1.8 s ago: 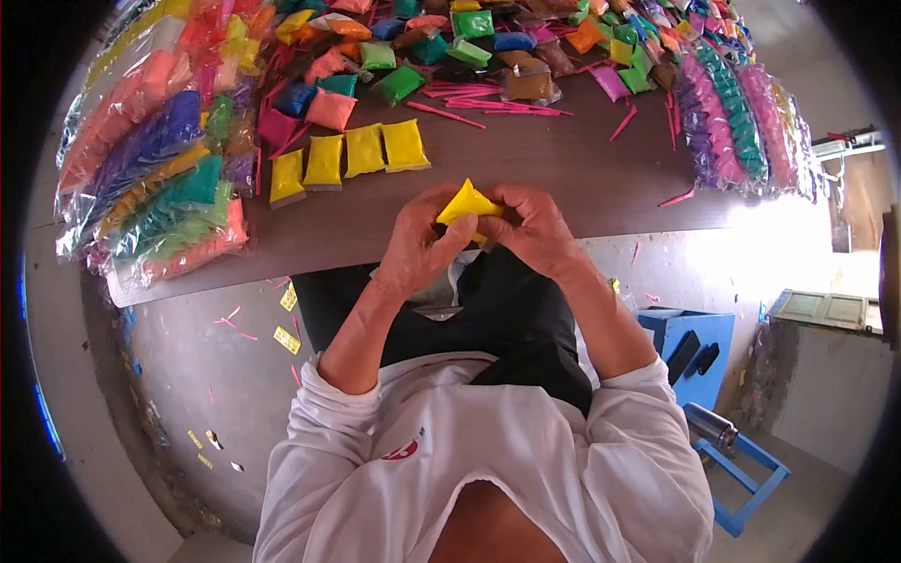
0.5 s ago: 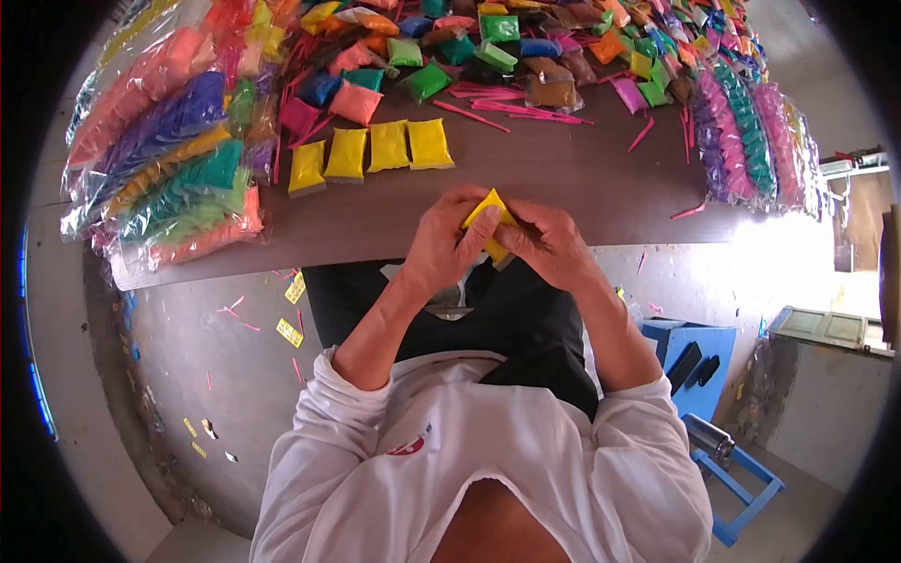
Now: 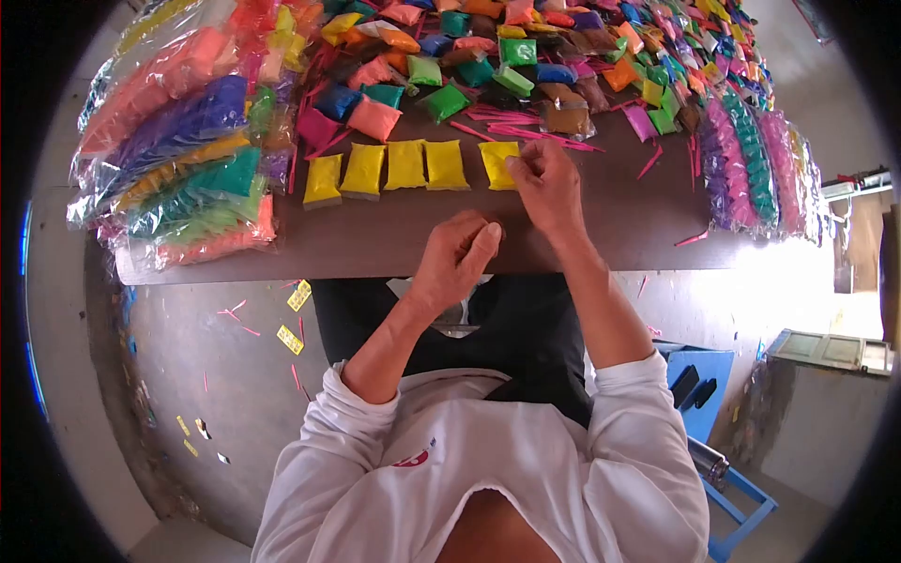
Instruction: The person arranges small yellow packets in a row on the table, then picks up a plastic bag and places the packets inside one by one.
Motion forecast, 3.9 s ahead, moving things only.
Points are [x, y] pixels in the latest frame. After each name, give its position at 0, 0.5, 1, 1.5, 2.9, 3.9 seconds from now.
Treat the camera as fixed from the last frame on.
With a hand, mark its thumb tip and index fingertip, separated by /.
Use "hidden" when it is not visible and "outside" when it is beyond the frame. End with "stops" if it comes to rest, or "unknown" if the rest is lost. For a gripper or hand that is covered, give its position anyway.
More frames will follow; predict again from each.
small yellow packet: [341, 25] [341, 25] [341, 25] [332, 34] [503, 222] [503, 231]
left hand: [499, 230]/[496, 244] [499, 234]/[484, 246] [495, 236]/[495, 243] [491, 249]/[482, 252] [510, 236]/[507, 229] [500, 233]/[502, 224]
right hand: [514, 160]/[526, 156] [487, 167]/[500, 164] [425, 79]/[438, 71] [340, 32]/[335, 18] [510, 219]/[499, 216] [518, 242]/[507, 229]

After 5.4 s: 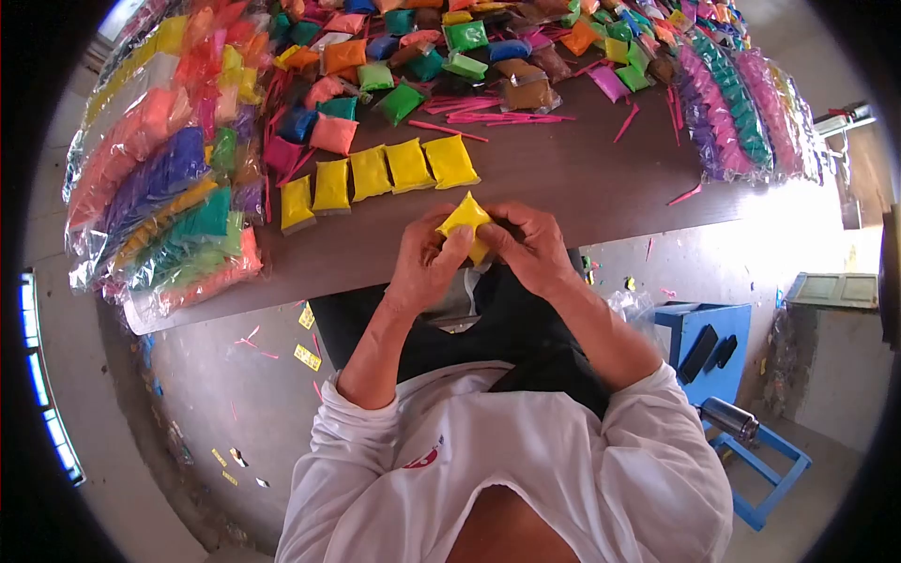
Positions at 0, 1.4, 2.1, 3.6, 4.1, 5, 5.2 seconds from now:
small yellow packet: [466, 225] [478, 231] [525, 168] [495, 153] stops
small yellow packet: [617, 51] [617, 51] [617, 51] [617, 51] [616, 48] [498, 220] [494, 217]
left hand: [468, 228]/[472, 218] [480, 245]/[480, 233] [469, 234]/[465, 249] [473, 238]/[474, 238] [474, 237]/[475, 240] [470, 225]/[476, 230] [464, 225]/[472, 222]
right hand: [483, 230]/[479, 222] [488, 225]/[489, 236] [539, 172]/[541, 167] [513, 149]/[520, 148] [609, 49]/[626, 40] [505, 209]/[494, 210] [491, 213]/[481, 200]

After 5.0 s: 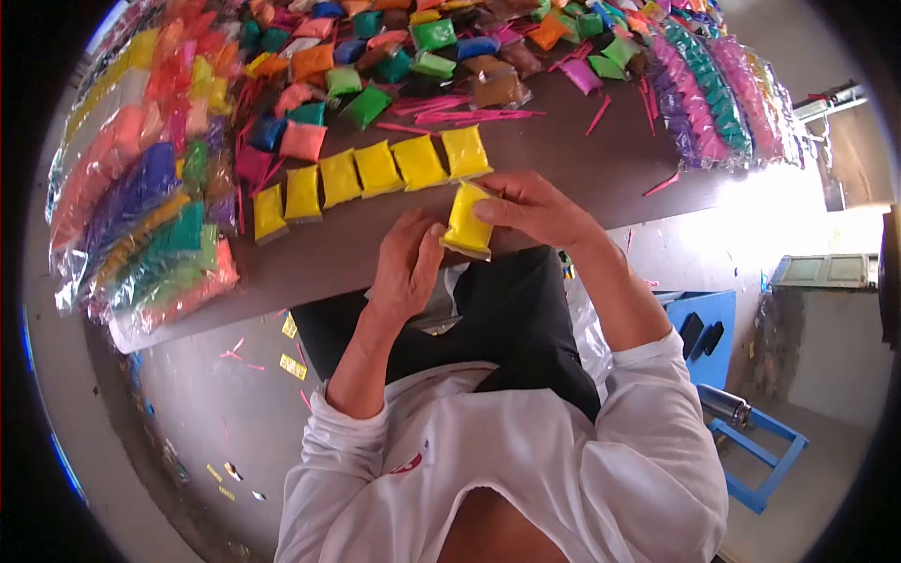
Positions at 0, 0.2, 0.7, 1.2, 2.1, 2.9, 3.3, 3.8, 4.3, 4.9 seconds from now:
small yellow packet: [469, 220] [464, 218] [438, 218] [456, 224] [450, 233] [464, 216] [509, 147] [505, 146] [502, 138] [500, 149]
left hand: [439, 226]/[447, 231] [433, 227]/[443, 222] [436, 229]/[444, 227] [455, 239]/[453, 235] [450, 239]/[452, 247] [449, 233]/[448, 246] [450, 237]/[446, 247] stops
right hand: [474, 208]/[464, 210] [460, 213]/[450, 200] [434, 210]/[432, 202] [463, 228]/[454, 220] [461, 237]/[455, 236] [481, 213]/[482, 207] [519, 144]/[525, 129] [511, 148]/[519, 141] [491, 153]/[505, 147] [512, 130]/[518, 129]

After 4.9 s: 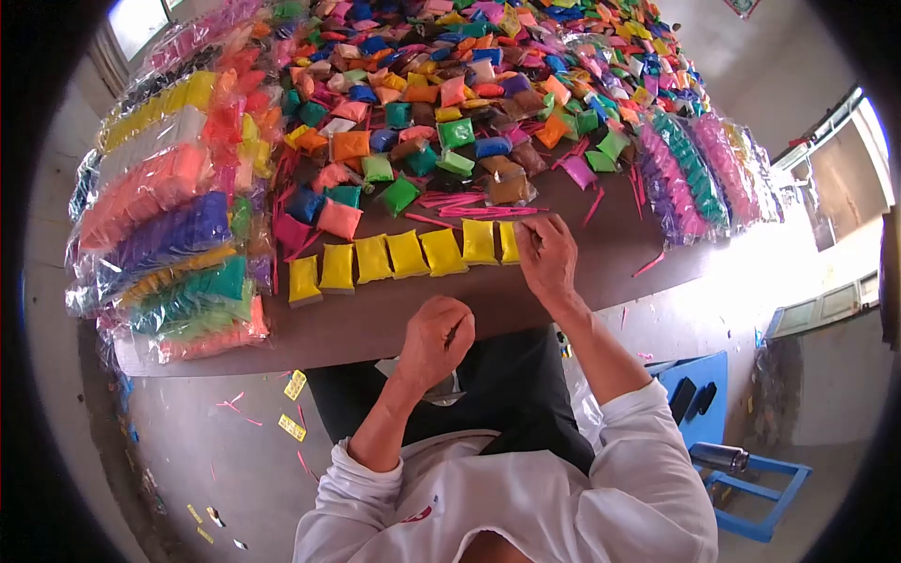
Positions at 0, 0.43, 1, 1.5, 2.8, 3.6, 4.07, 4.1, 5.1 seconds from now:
small yellow packet: [448, 114] [448, 114] [449, 105] [498, 259] [468, 296] [474, 295] [471, 313] [471, 315] [551, 239]
left hand: [470, 320]/[466, 324] [469, 323]/[467, 326] [468, 321]/[467, 324] [461, 309]/[466, 321] [464, 309]/[463, 311] [471, 314]/[469, 314] [465, 312]/[469, 306] [466, 311]/[470, 304] [476, 317]/[469, 326]
right hand: [522, 226]/[527, 226] [457, 116]/[463, 104] [456, 111]/[459, 106] [511, 227]/[491, 236] [489, 307]/[471, 296] [473, 291]/[463, 280] [472, 301]/[455, 296] [471, 302]/[454, 295] [559, 240]/[569, 229]

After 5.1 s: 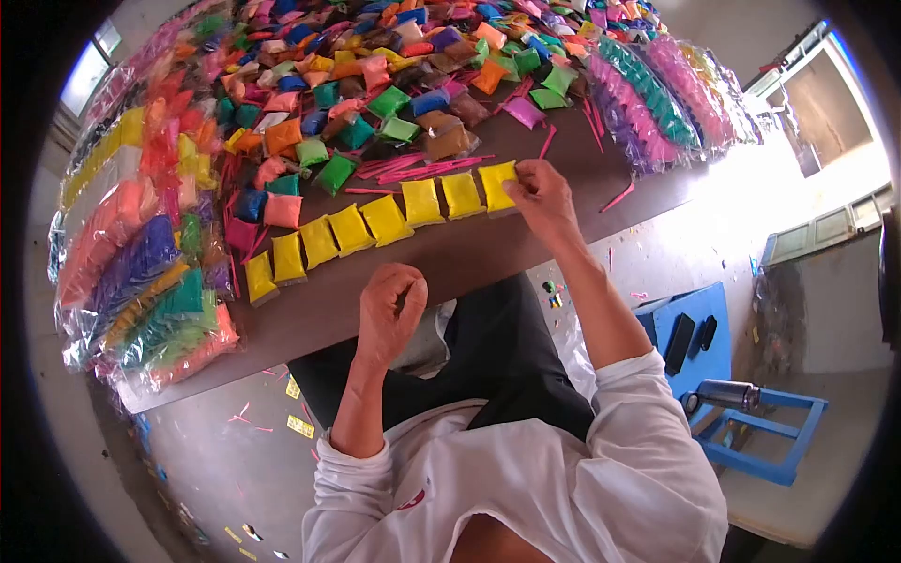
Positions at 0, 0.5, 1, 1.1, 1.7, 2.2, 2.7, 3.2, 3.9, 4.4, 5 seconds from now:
golden-yellow packet: [398, 63] [398, 63] [398, 63] [398, 63] [398, 63] [398, 49] [434, 109] hidden hidden hidden hidden
small yellow packet: hidden hidden hidden hidden hidden hidden hidden hidden [399, 42] [417, 270] [419, 269]
left hand: [423, 282]/[420, 292] [422, 286]/[419, 285] [421, 288]/[418, 290] [418, 289]/[416, 290] [420, 290]/[419, 289] [420, 289]/[418, 286] [414, 282]/[416, 293] [416, 286]/[420, 291] [412, 284]/[414, 288] [407, 278]/[418, 272] [420, 287]/[419, 284]
right hand: [507, 185]/[518, 171] [495, 194]/[503, 189] [450, 93]/[452, 85] [430, 73]/[432, 63] [421, 50]/[419, 42] [401, 44]/[411, 35] [451, 90]/[440, 95] [464, 19]/[465, 15] [411, 48]/[408, 47] [427, 288]/[422, 272] [423, 269]/[416, 272]

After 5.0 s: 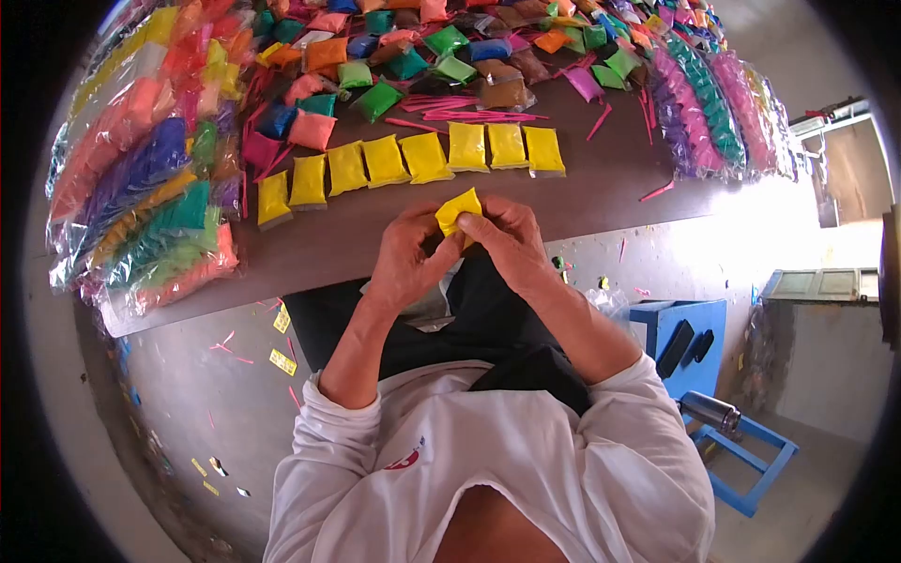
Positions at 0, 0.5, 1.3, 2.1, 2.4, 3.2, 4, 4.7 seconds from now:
small yellow packet: [459, 215] [453, 210] [575, 146] hidden hidden hidden [578, 144] [578, 144]
small yellow packet: hidden hidden hidden outside outside outside [529, 64] [484, 191]
small yellow packet: hidden hidden hidden hidden hidden hidden [563, 64] [523, 194]
right hand: [465, 216]/[454, 218] [460, 205]/[451, 204] [580, 145]/[590, 144] outside outside outside [568, 60]/[547, 56] [520, 192]/[517, 199]

